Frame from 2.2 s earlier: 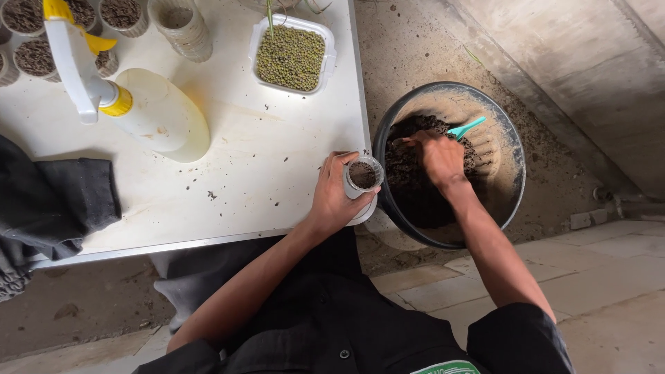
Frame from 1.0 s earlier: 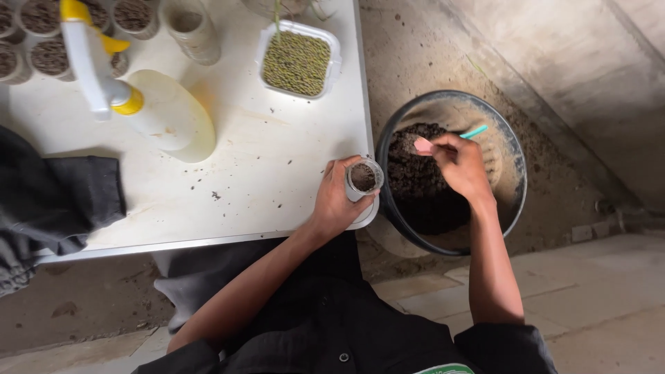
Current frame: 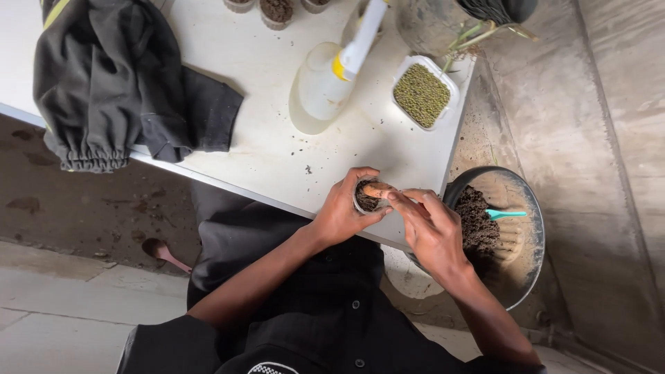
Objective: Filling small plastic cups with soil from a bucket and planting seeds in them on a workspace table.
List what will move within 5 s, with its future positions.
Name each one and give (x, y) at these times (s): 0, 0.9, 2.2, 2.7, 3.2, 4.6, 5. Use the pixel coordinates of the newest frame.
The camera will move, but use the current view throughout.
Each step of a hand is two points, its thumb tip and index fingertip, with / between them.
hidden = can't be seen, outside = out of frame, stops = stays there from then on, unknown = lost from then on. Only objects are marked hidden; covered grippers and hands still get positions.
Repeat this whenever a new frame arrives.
small clear plastic cup with soil: (369, 195) (363, 193) (360, 197) (363, 196) (363, 202) (362, 198) (354, 201)
small pink plastic spoon: (377, 191) (367, 193) (363, 201) (362, 205) (371, 202) (365, 212) (359, 213)
left hand: (388, 210)/(375, 173) (382, 209)/(370, 168) (377, 210)/(367, 178) (373, 208)/(368, 178) (379, 205)/(366, 184) (377, 206)/(359, 181) (368, 203)/(354, 181)
right hand: (406, 200)/(389, 197) (397, 199)/(385, 195) (379, 214)/(362, 214) (382, 213)/(369, 217) (396, 210)/(375, 209) (392, 215)/(371, 223) (387, 217)/(361, 218)

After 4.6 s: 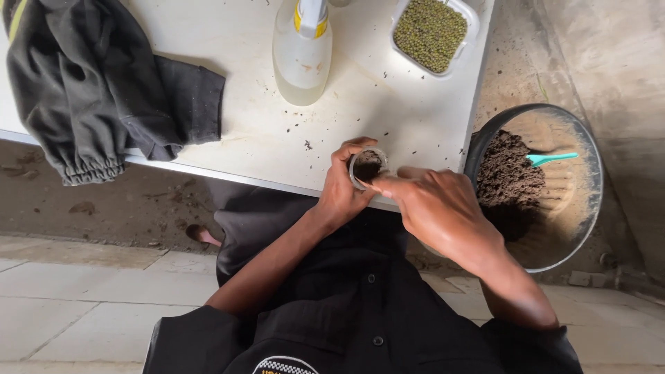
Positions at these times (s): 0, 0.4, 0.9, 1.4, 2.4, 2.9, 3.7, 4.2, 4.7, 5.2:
small clear plastic cup with soil: (368, 167) (361, 171) (364, 171) (367, 168) (367, 164) (364, 170) (416, 155) (465, 162) (457, 164) (456, 165)
small pink plastic spoon: (369, 184) (363, 187) (369, 181) (372, 181) (366, 168) (367, 174) (529, 120) (510, 154) (501, 171) (514, 166)
left hand: (386, 174)/(362, 150) (378, 171)/(356, 150) (376, 170)/(365, 148) (386, 176)/(364, 146) (381, 171)/(371, 147) (381, 176)/(372, 147) (430, 172)/(424, 129) (469, 177)/(480, 136) (460, 179)/(472, 140) (459, 181)/(469, 141)
right hand: (399, 184)/(378, 195) (393, 187)/(367, 191) (403, 204)/(375, 196) (400, 199)/(379, 191) (391, 191)/(374, 180) (400, 198)/(366, 188) (543, 135)/(524, 127) (519, 155)/(513, 153) (505, 171)/(503, 171) (522, 172)/(516, 168)

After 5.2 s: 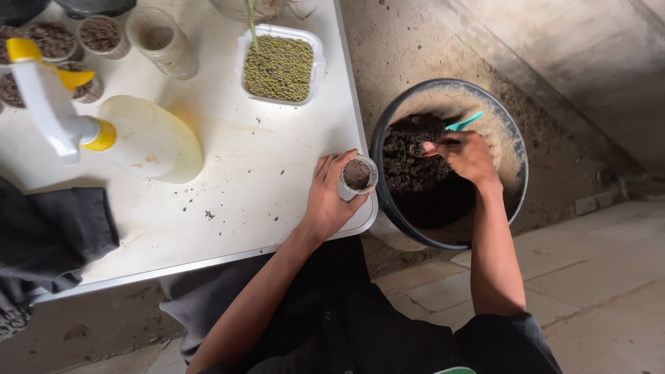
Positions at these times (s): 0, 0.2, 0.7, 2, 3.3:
small clear plastic cup with soil: (357, 177) (349, 179) (312, 209) (265, 219) (261, 229)
small pink plastic spoon: (427, 149) (425, 145) (317, 201) (259, 235) (257, 236)
left hand: (369, 189)/(356, 152) (366, 192)/(348, 155) (335, 220)/(307, 182) (280, 220)/(253, 201) (280, 222)/(246, 216)
right hand: (436, 152)/(431, 150) (437, 147)/(433, 144) (356, 198)/(339, 202) (279, 234)/(271, 235) (286, 238)/(272, 238)

